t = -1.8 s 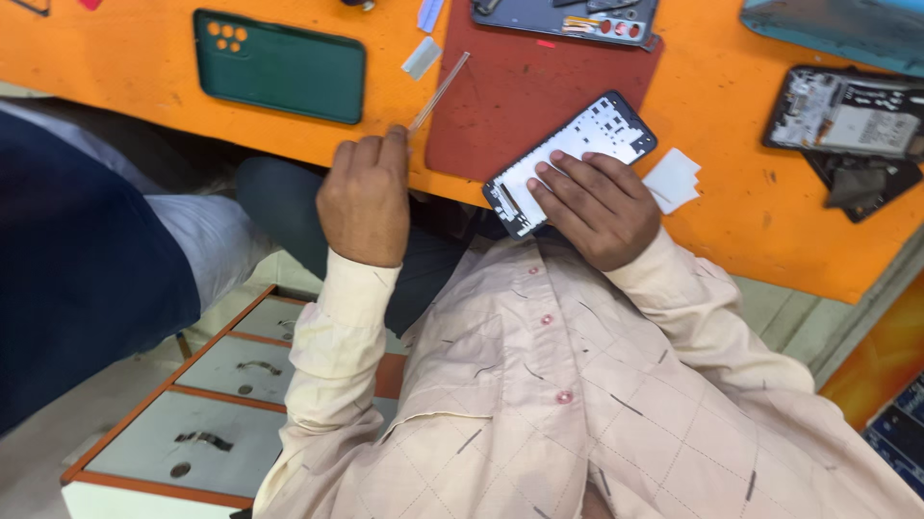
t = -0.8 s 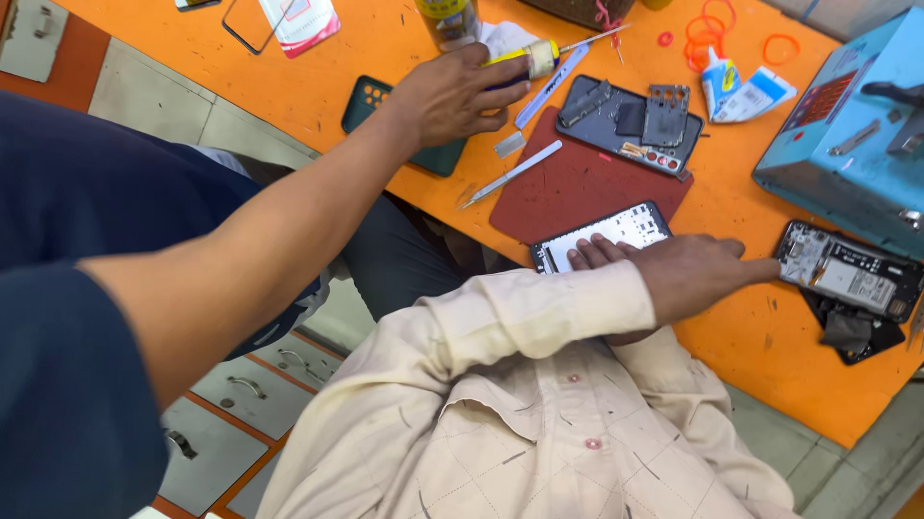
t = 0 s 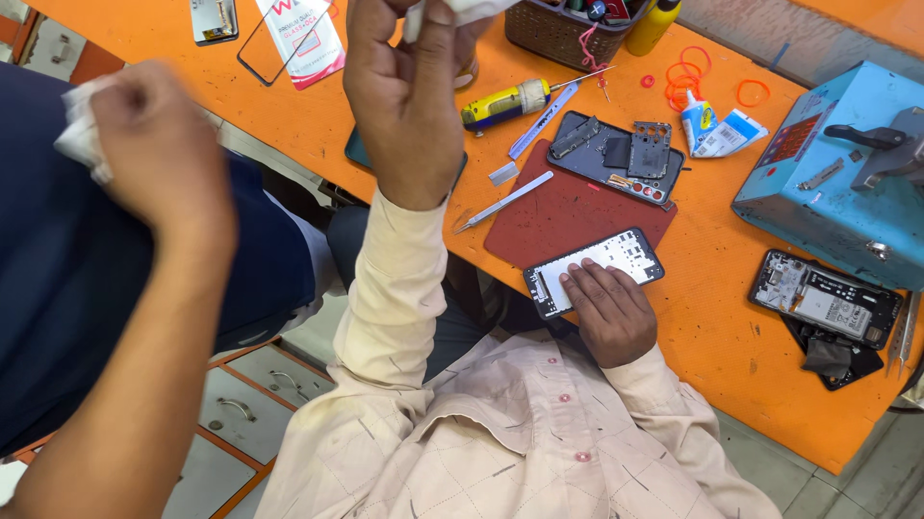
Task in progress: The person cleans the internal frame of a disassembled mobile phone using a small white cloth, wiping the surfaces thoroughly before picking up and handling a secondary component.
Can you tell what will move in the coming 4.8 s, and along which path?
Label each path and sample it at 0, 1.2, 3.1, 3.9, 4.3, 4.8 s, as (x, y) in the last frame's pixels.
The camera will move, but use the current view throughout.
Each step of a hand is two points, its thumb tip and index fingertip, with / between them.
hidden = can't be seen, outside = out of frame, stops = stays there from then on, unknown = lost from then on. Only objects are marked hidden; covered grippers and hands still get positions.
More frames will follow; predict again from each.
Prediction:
black phone frame with silver inner plate: (593, 272) (595, 273) (602, 264) (622, 255) (613, 262) (607, 265)
small white cloth: (459, 12) hidden hidden (628, 228) (597, 243) (535, 270)
left hand: (441, 8)/(444, 10) (70, 238)/(87, 227) (405, 137)/(415, 100) (625, 228)/(619, 219) (590, 247)/(590, 235) (524, 275)/(522, 269)

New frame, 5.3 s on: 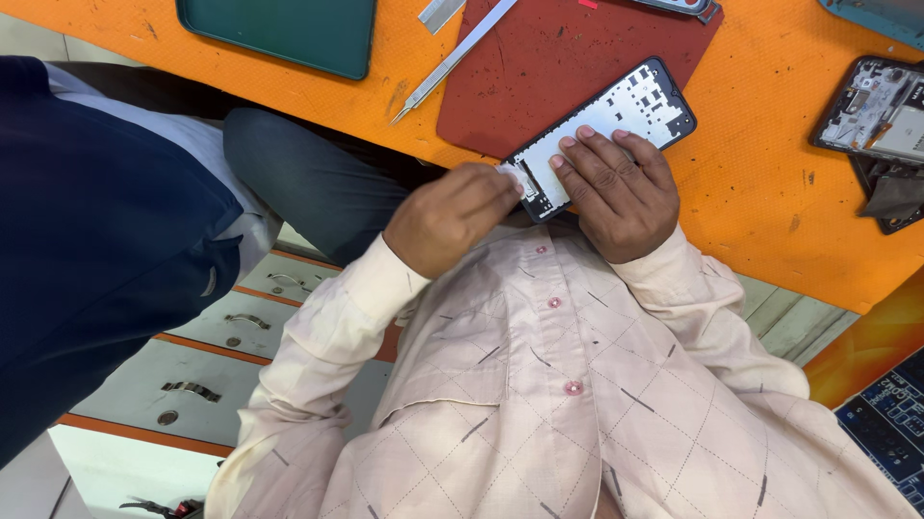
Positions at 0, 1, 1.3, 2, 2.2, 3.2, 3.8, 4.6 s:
black phone frame with silver inner plate: (598, 140) (596, 138) (599, 138) (596, 138) (598, 139) (607, 137) (598, 148) (565, 182)
small white cloth: (510, 173) (518, 195) (505, 159) (502, 175) (493, 168) (554, 142) (493, 179) (537, 99)
left hand: (496, 195)/(512, 180) (509, 208)/(519, 192) (501, 188)/(507, 174) (492, 214)/(505, 188) (501, 213)/(511, 197) (552, 130)/(555, 115) (480, 181)/(491, 170) (528, 104)/(531, 86)
right hand: (581, 174)/(560, 156) (581, 167)/(559, 153) (579, 168)/(559, 155) (578, 167)/(558, 154) (578, 167)/(559, 155) (575, 177)/(567, 167) (583, 182)/(569, 175) (576, 214)/(576, 216)

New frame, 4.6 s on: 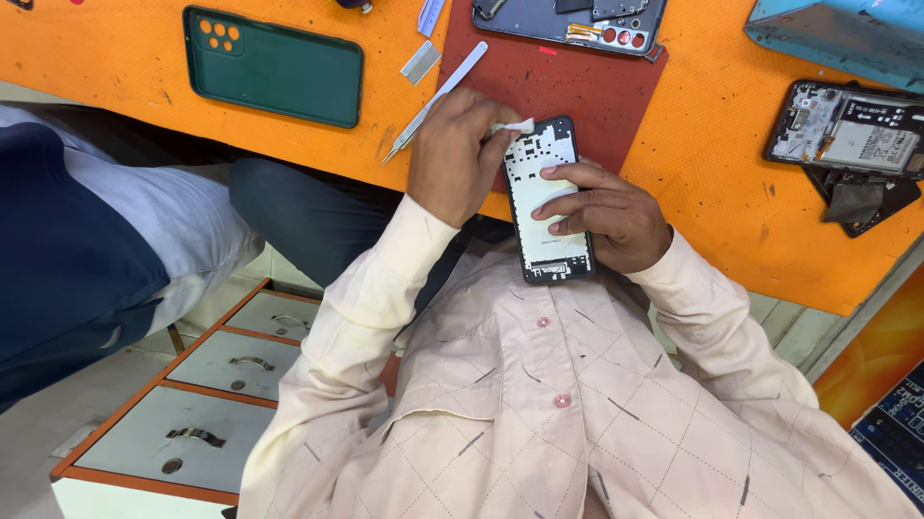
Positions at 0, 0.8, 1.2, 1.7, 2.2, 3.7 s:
black phone frame with silver inner plate: (549, 200) (558, 205) (560, 208) (564, 208) (568, 209) (599, 181)
small white cloth: (515, 127) (459, 157) (461, 148) (495, 139) (567, 110) hidden
left hand: (508, 133)/(509, 116) (447, 164)/(468, 142) (451, 161)/(462, 138) (477, 143)/(490, 112) (555, 107)/(563, 98) (549, 184)/(557, 157)
right hand: (561, 230)/(561, 231) (568, 226)/(577, 232) (572, 234)/(581, 234) (573, 234)/(584, 230) (575, 236)/(586, 231) (605, 191)/(627, 178)

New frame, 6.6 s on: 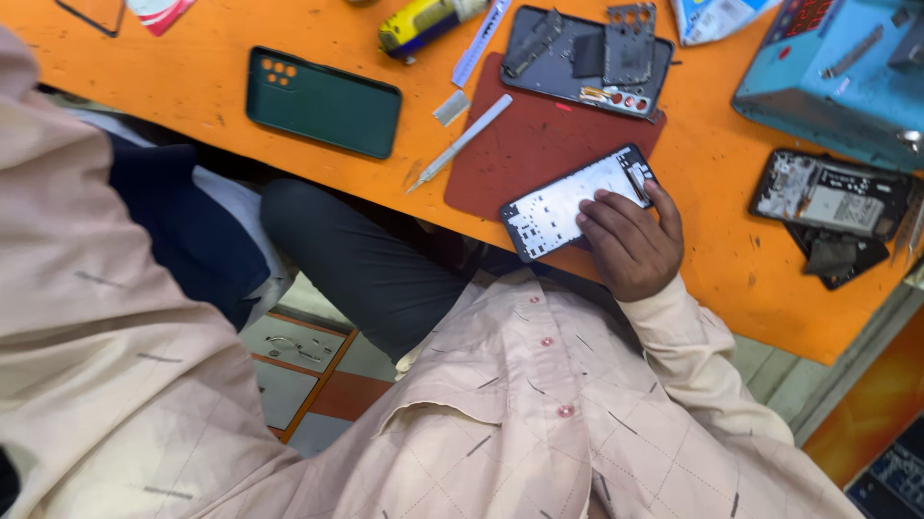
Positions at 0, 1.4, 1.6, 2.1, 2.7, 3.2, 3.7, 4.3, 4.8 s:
black phone frame with silver inner plate: (580, 202) (576, 197) (576, 197) (610, 178) (591, 191) (593, 195) (570, 222) (566, 240) (566, 241)
small white cloth: hidden hidden (504, 186) (609, 166) (598, 155) (593, 155) (487, 178) (544, 172) (559, 169)
right hand: (585, 224)/(582, 218) (573, 218)/(569, 208) (579, 216)/(567, 207) (579, 219)/(573, 208) (583, 223)/(573, 202) (586, 223)/(576, 203) (575, 237)/(571, 232) (569, 259)/(575, 245) (566, 258)/(576, 246)

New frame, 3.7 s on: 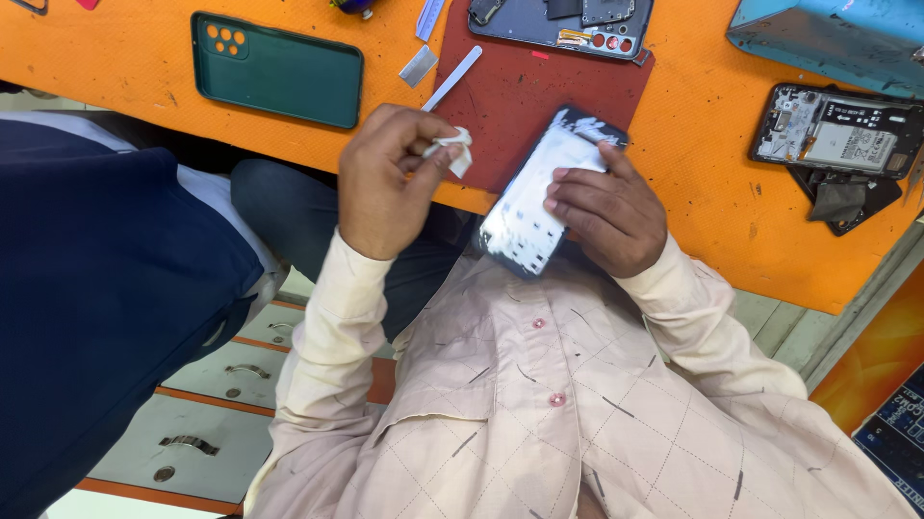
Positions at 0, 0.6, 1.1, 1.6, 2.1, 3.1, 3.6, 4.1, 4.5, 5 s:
black phone frame with silver inner plate: (550, 192) (550, 211) (549, 212) (568, 205) (584, 128) (557, 161) stops
small white cloth: (453, 150) (520, 136) (537, 132) (491, 192) (504, 149) (505, 185) (504, 157) (525, 168) (517, 135) (506, 161)
left hand: (451, 146)/(449, 132) (512, 137)/(519, 125) (530, 132)/(532, 121) (474, 191)/(484, 172) (509, 157)/(510, 135) (499, 186)/(508, 164) (496, 175)/(507, 149) (521, 187)/(534, 163) (518, 177)/(531, 150) (515, 202)/(525, 173)
right hand: (558, 208)/(552, 203) (554, 231)/(559, 216) (550, 230)/(560, 217) (563, 223)/(581, 202) (584, 151)/(612, 123) (565, 217)/(617, 131) (564, 209)/(616, 139) stops

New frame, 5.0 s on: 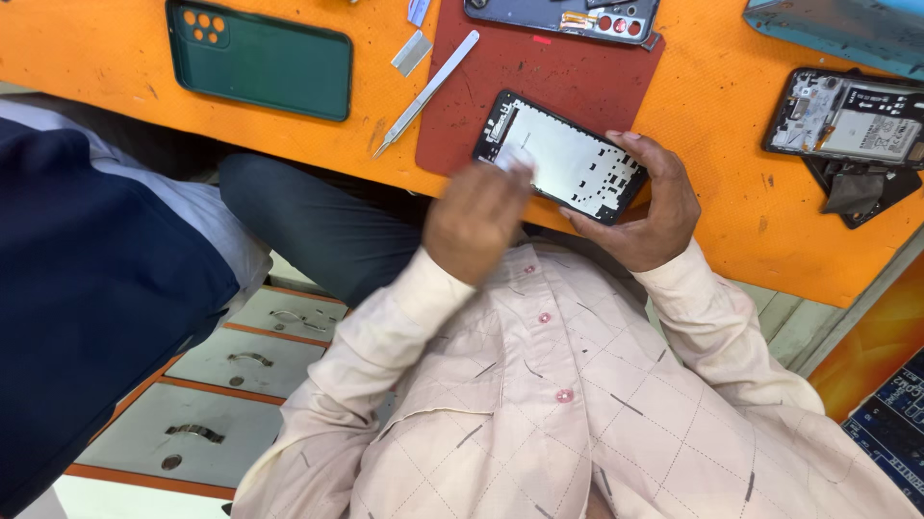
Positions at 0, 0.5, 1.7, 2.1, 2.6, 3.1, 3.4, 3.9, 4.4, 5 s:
small white cloth: (514, 159) (531, 168) (473, 167) (499, 118) (497, 130) (500, 164) (506, 138) (555, 162) (528, 128) (604, 161)
left hand: (524, 200)/(534, 171) (531, 199)/(544, 172) (473, 179)/(471, 156) (491, 117)/(490, 104) (486, 122)/(486, 114) (495, 177)/(500, 153) (502, 166)/(510, 138) (544, 195)/(555, 163) (525, 170)/(533, 131) (586, 200)/(604, 169)

